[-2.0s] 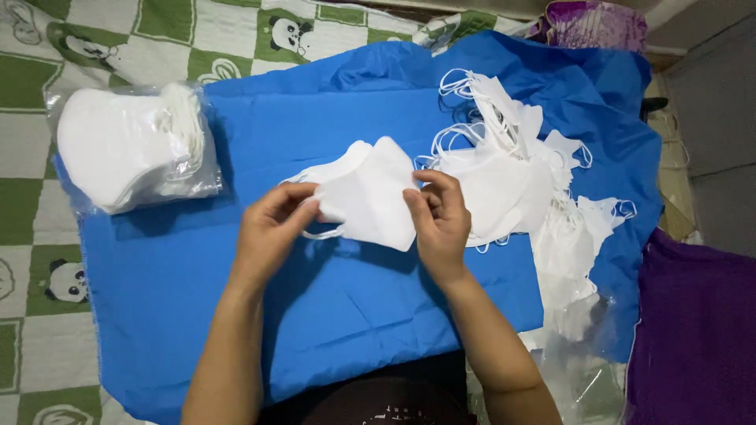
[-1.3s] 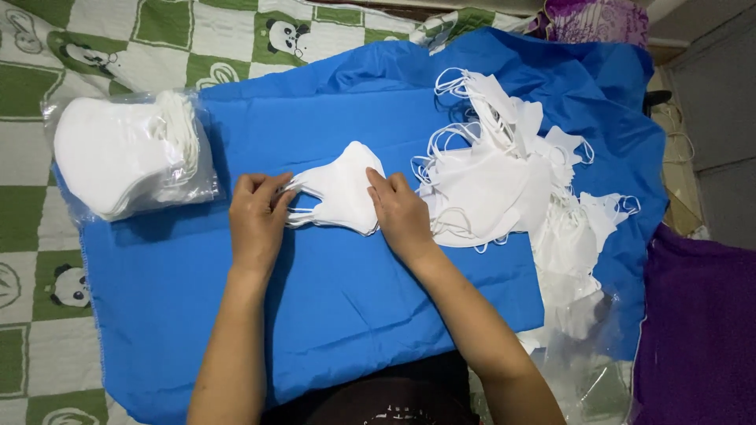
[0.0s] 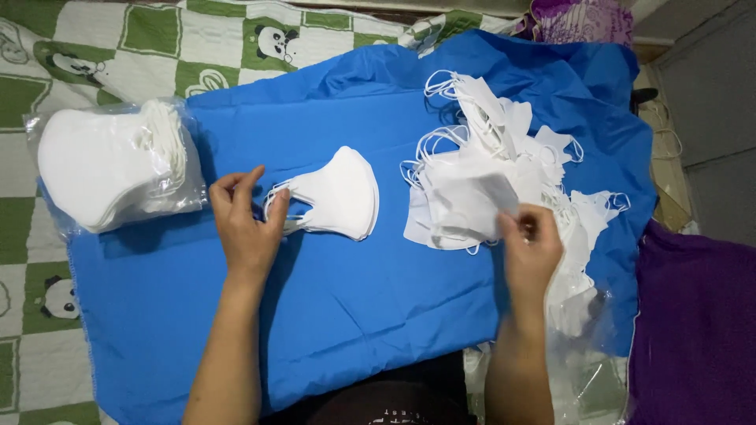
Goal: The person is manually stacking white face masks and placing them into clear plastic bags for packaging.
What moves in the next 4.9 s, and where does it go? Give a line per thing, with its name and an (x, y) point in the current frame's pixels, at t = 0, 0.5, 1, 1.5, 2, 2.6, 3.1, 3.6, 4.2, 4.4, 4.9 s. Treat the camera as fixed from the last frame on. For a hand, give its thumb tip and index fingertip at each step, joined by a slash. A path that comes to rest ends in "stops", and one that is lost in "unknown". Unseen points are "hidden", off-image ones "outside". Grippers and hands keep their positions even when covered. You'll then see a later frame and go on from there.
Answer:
white face mask: (475, 203) (401, 221) (335, 193) (336, 193) (341, 190) (341, 190) (341, 190) hidden hidden hidden hidden
white face mask: hidden (464, 188) (464, 188) (464, 188) (464, 188) (462, 187) (449, 207) (334, 196) (333, 191) stops
left hand: (288, 190)/(265, 168) (355, 253)/(351, 211) (276, 193)/(272, 178) (286, 199)/(276, 181) (283, 183)/(263, 167) (285, 183)/(263, 168) (277, 204)/(303, 184) (290, 209)/(279, 175) (278, 199)/(277, 182) (279, 197)/(276, 181) (282, 190)/(269, 172)
right hand: (498, 214)/(512, 215) (438, 230)/(462, 195) (360, 195)/(357, 164) (369, 202)/(364, 173) (473, 196)/(516, 180) (469, 188)/(504, 171) (477, 250)/(500, 247) (367, 225)/(370, 226) (362, 225)/(358, 220) (390, 221)/(381, 210) (476, 207)/(509, 185)

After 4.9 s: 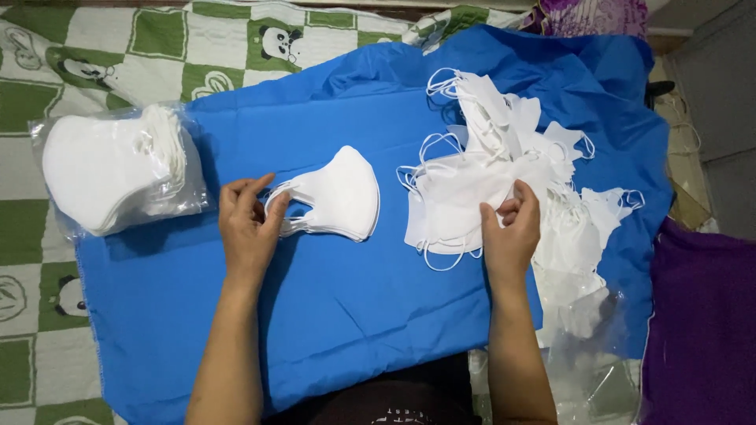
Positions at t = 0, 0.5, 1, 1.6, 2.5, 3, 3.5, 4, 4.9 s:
white face mask: (470, 196) (470, 196) (465, 188) (465, 193) (339, 215) (326, 200) (322, 193) stops
white face mask: hidden hidden hidden hidden (466, 203) (466, 203) (466, 203) (446, 214) (335, 209)
left hand: (286, 194)/(273, 176) (284, 193)/(271, 175) (286, 196)/(271, 177) (285, 197)/(271, 178) (306, 227)/(293, 182) (278, 198)/(271, 180) (288, 207)/(276, 185) (283, 203)/(273, 182) (312, 219)/(300, 187)
right hand: (482, 208)/(516, 185) (468, 231)/(455, 210) (460, 227)/(453, 205) (460, 220)/(458, 203) (399, 198)/(399, 178) (372, 178)/(364, 161) (443, 204)/(445, 184) (457, 223)/(468, 191) (403, 203)/(399, 180)

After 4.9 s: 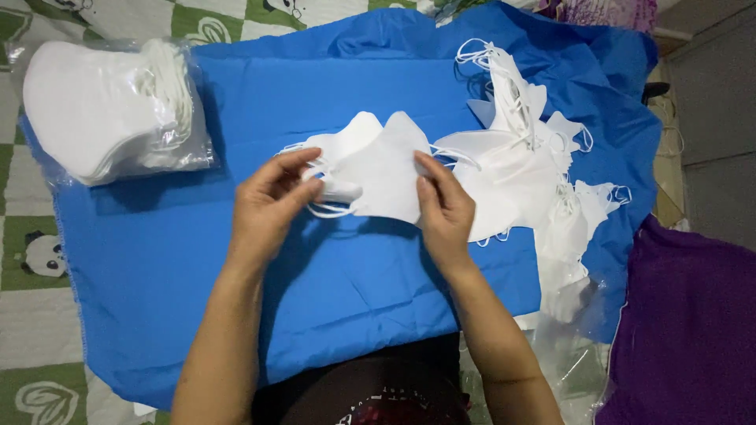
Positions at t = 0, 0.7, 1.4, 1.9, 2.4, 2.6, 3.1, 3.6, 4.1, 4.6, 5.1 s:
white face mask: (385, 172) (361, 164) (380, 164) (380, 164) (380, 164) (380, 164) hidden hidden hidden hidden hidden
white face mask: (496, 191) (496, 191) (496, 191) (509, 211) (402, 241) (386, 206) (363, 169) (354, 171) (361, 173) stops
white face mask: hidden hidden hidden (477, 202) (477, 202) (477, 202) (477, 202) (477, 202) (477, 202) (464, 221) (434, 256)
left hand: (327, 188)/(318, 152) (299, 159)/(296, 142) (301, 158)/(286, 136) (309, 172)/(292, 137) (372, 229)/(371, 216) (343, 192)/(336, 175) (291, 166)/(286, 145) (293, 170)/(290, 160) (296, 172)/(286, 150) (333, 194)/(303, 149) (398, 257)/(398, 249)
right hand: (422, 181)/(421, 156) (378, 173)/(379, 144) (483, 235)/(522, 215) (537, 238)/(547, 236) (445, 224)/(464, 190) (421, 209)/(434, 175) (394, 156)/(384, 136) (386, 164)/(384, 138) (462, 223)/(489, 197) (474, 246)/(474, 230) (456, 248)/(461, 214)

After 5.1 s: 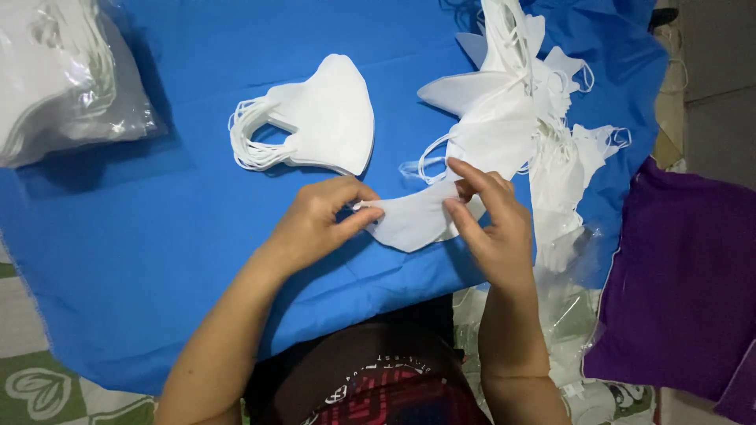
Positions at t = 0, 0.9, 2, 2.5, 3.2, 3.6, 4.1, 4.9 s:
white face mask: (413, 218) (322, 116) (328, 114) (328, 114) hidden hidden hidden hidden
white face mask: (463, 221) (463, 221) (436, 206) (401, 216) (335, 114) (317, 115) (332, 114) (332, 114)
white face mask: (494, 142) (494, 142) (494, 142) (494, 142) (494, 142) (494, 142) (494, 142) (444, 210)
left hand: (380, 218)/(380, 208) (250, 110)/(244, 93) (248, 125)/(235, 95) (368, 235)/(368, 149) (245, 118)/(234, 94) (249, 125)/(239, 94) (251, 120)/(223, 84) (353, 224)/(336, 131)
right hand: (443, 205)/(449, 165) (358, 126)/(359, 87) (460, 225)/(478, 212) (426, 219)/(458, 176) (361, 116)/(369, 79) (345, 118)/(347, 89) (500, 148)/(528, 127) (477, 199)/(483, 196)

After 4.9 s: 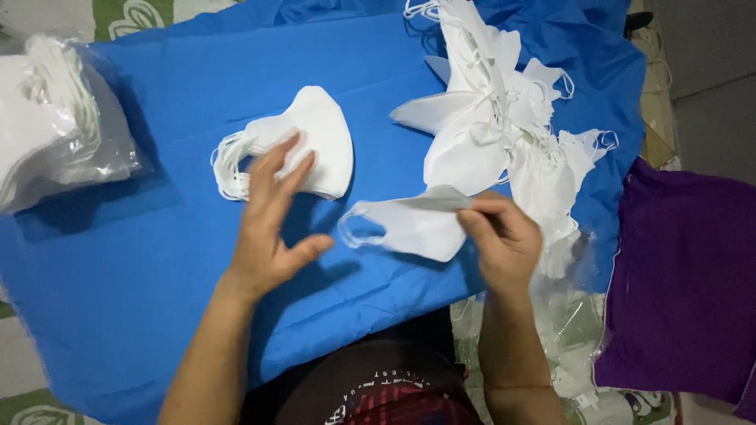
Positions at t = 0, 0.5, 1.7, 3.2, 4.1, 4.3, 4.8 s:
white face mask: (423, 224) (328, 156) (313, 139) (313, 139) (313, 139) (313, 139) hidden
white face mask: (463, 161) (463, 161) (463, 161) (494, 185) (387, 240) (360, 217) (315, 150)
left hand: (339, 244)/(316, 156) (250, 156)/(243, 145) (234, 152)/(217, 131) (237, 150)/(219, 124) (345, 268)/(341, 184) (330, 214)/(326, 197) (232, 148)/(230, 140)
right hand: (462, 208)/(468, 206) (367, 147)/(362, 121) (469, 173)/(472, 153) (523, 185)/(546, 168) (408, 229)/(403, 193) (388, 202)/(385, 169) (347, 125)/(338, 109)

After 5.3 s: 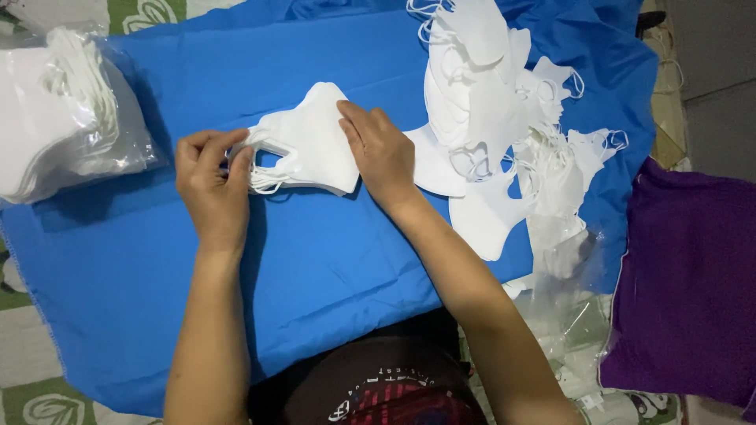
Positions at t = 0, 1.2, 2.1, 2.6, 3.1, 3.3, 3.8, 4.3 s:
white face mask: (317, 142) (331, 129) (331, 129) (331, 129) hidden hidden hidden hidden
white face mask: (487, 216) (492, 208) (548, 246) (363, 172) (330, 133) (320, 137) (322, 139) (333, 154)
stack of white face masks: (314, 144) (314, 144) (314, 144) (314, 144) (314, 144) (314, 144) (317, 143) (324, 160)
left hand: (245, 148)/(244, 133) (248, 154)/(224, 122) (278, 179)/(252, 123) (306, 188)/(298, 152) (250, 141)/(236, 118) (256, 148)/(248, 126) (310, 129)/(268, 86) (320, 173)/(295, 131)
right hand: (343, 122)/(342, 102) (467, 244)/(473, 224) (544, 264)/(540, 266) (394, 186)/(386, 164) (360, 136)/(357, 109) (348, 141)/(345, 113) (344, 145)/(345, 107) (340, 160)/(363, 95)

